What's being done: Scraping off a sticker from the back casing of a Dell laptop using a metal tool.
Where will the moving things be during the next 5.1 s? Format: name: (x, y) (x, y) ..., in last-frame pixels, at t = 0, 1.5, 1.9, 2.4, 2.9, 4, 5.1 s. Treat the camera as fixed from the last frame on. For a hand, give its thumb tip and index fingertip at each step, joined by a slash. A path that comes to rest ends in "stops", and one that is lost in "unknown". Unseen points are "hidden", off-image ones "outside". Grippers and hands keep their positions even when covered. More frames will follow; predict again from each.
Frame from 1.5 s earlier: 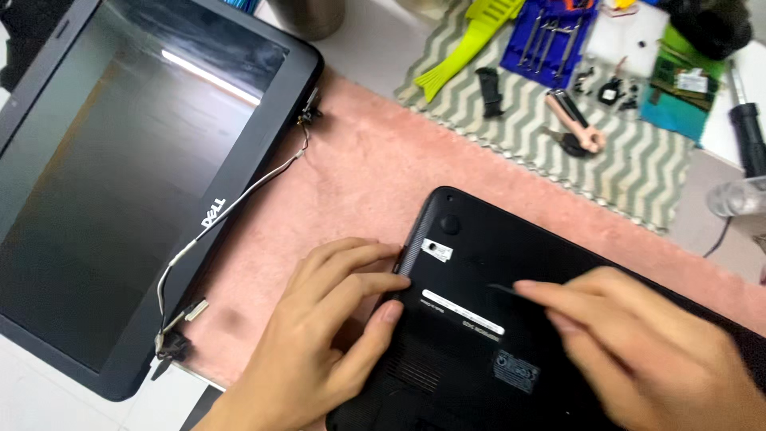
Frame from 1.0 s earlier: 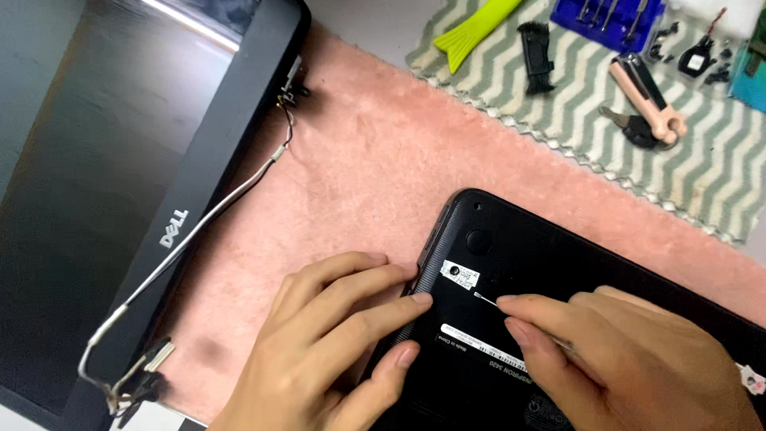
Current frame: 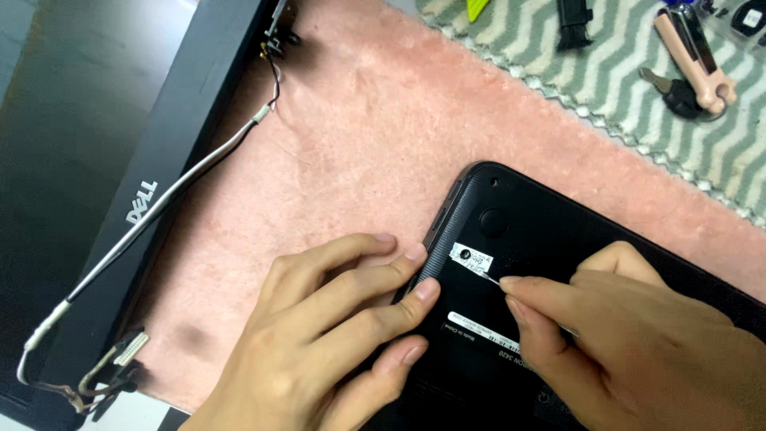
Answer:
thin metal scraping tool: (560, 324) (559, 320) (554, 316) (543, 311) (533, 304) (569, 316) (550, 313)
right hand: (526, 327)/(501, 290) (523, 306)/(496, 285) (514, 306)/(489, 274) (505, 301)/(483, 271) (500, 294)/(477, 266) (532, 309)/(508, 273) (511, 274)/(497, 269)

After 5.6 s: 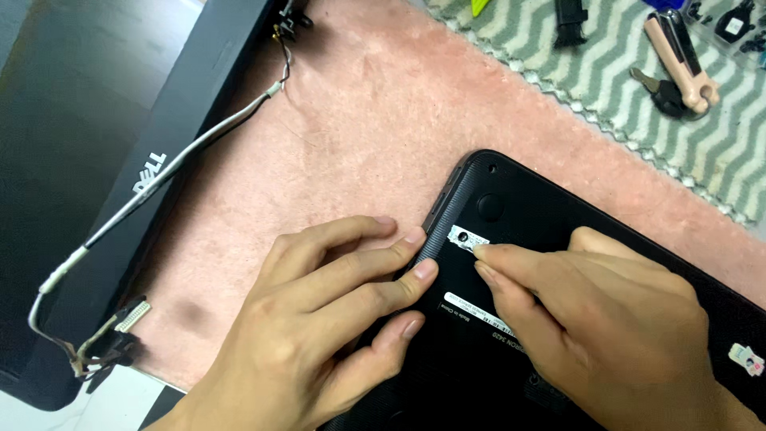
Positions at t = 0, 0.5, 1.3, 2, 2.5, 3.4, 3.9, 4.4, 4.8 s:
thin metal scraping tool: (534, 293) (521, 290) (569, 298) (553, 295) (546, 299) (575, 299) (620, 320) (698, 366) (709, 411)
left hand: (418, 318)/(430, 277) (421, 321)/(435, 277) (419, 328)/(435, 277) (422, 320)/(435, 274) (425, 321)/(437, 280) (428, 347)/(439, 273) (554, 332)/(564, 284) unknown
right hand: (496, 256)/(483, 259) (480, 255)/(479, 254) (525, 267)/(510, 255) (514, 261)/(501, 251) (501, 266)/(499, 257) (520, 275)/(518, 257) (552, 297)/(542, 281) (641, 341)/(613, 320) (653, 383)/(638, 369)

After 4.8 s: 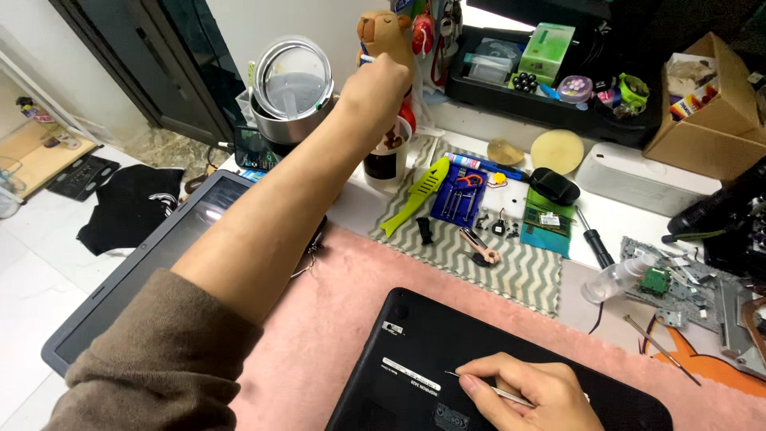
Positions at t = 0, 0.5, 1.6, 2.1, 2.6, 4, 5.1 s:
thin metal scraping tool: (496, 391) (468, 364) (415, 340) (415, 345) (421, 345) (425, 343) (417, 341)
left hand: (378, 114)/(389, 101) (377, 183)/(364, 175) (364, 327)/(369, 320) (365, 329)/(369, 320) (365, 329)/(369, 318) (360, 327)/(368, 317) (366, 330)/(370, 317)
right hand: (466, 380)/(462, 377) (439, 362)/(434, 357) (398, 336)/(395, 330) (397, 338)/(393, 338) (400, 339)/(396, 336) (407, 339)/(401, 338) (394, 334)/(393, 334)

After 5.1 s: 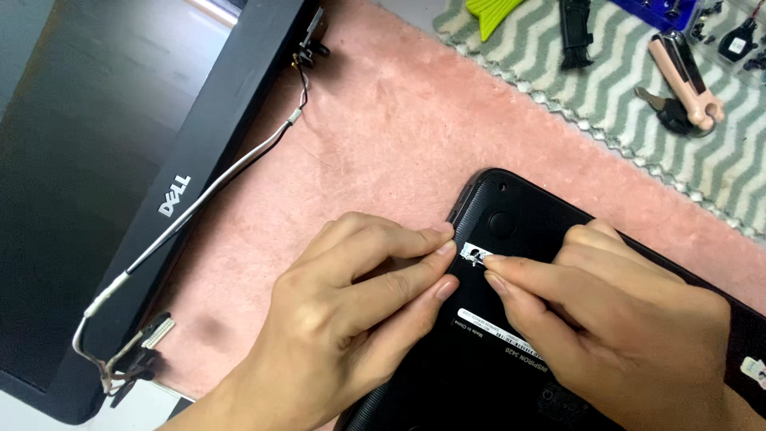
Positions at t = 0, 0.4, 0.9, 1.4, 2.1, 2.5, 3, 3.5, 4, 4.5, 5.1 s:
thin metal scraping tool: (547, 300) (541, 303) (533, 303) (545, 307) (541, 309) (539, 315) (533, 311) (538, 321) (534, 310) (529, 305) (536, 320)
left hand: (450, 286)/(461, 256) (450, 284)/(461, 259) (449, 288)/(462, 259) (445, 293)/(455, 262) (442, 293)/(451, 260) (445, 294)/(453, 266) (452, 296)/(462, 265) (447, 298)/(457, 267) (443, 295)/(453, 265) (440, 296)/(450, 265) (445, 304)/(458, 271)

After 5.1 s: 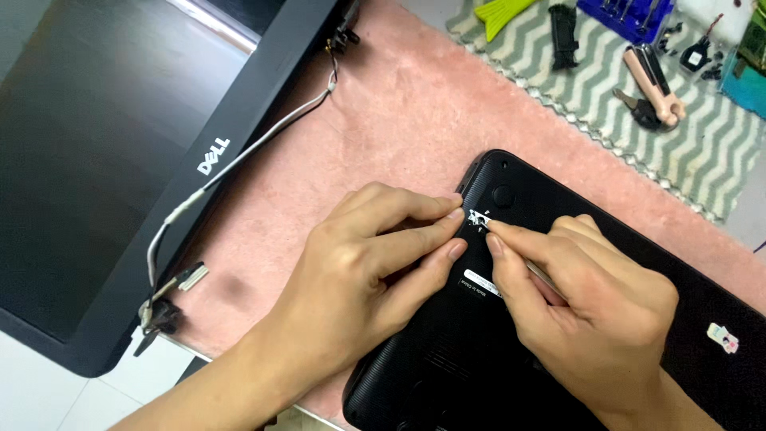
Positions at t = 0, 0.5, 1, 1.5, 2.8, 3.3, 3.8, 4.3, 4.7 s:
thin metal scraping tool: (535, 268) (534, 266) (575, 266) (754, 349) (702, 357) (625, 278) (591, 255) (585, 262) (577, 271)
left hand: (459, 250)/(470, 221) (465, 249)/(476, 226) (492, 236)/(492, 215) (555, 131)/(527, 147) outside (469, 246)/(508, 205) (478, 198)/(486, 193) (471, 202)/(481, 194) (482, 210)/(486, 199)
right hand: (493, 232)/(492, 229) (492, 235)/(493, 226) (529, 231)/(529, 221) (695, 313)/(689, 295) (648, 345)/(621, 323) (586, 270)/(572, 263) (557, 236)/(545, 234) (556, 243)/(540, 239) (550, 263)/(535, 247)

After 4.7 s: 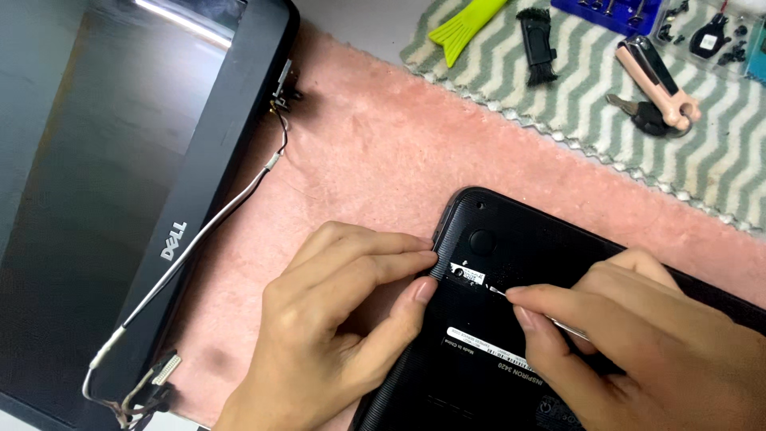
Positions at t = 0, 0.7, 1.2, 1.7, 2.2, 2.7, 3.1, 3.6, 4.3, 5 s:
thin metal scraping tool: (558, 323) (542, 326) (553, 326) (552, 324) (551, 323) (542, 317) (538, 314) (532, 316) (537, 320) outside
left hand: (431, 281)/(435, 265) (430, 283)/(432, 267) (427, 282)/(431, 266) (429, 281)/(434, 267) (429, 281)/(431, 266) (423, 279)/(428, 266) (420, 276)/(427, 267) (420, 285)/(426, 267) (437, 293)/(445, 278) (412, 296)/(416, 250)
right hand: (529, 312)/(509, 297) (507, 311)/(488, 292) (514, 308)/(496, 296) (512, 319)/(495, 289) (515, 312)/(492, 286) (505, 300)/(488, 286) (502, 303)/(489, 282) (493, 305)/(480, 274) (496, 297)/(489, 294) outside

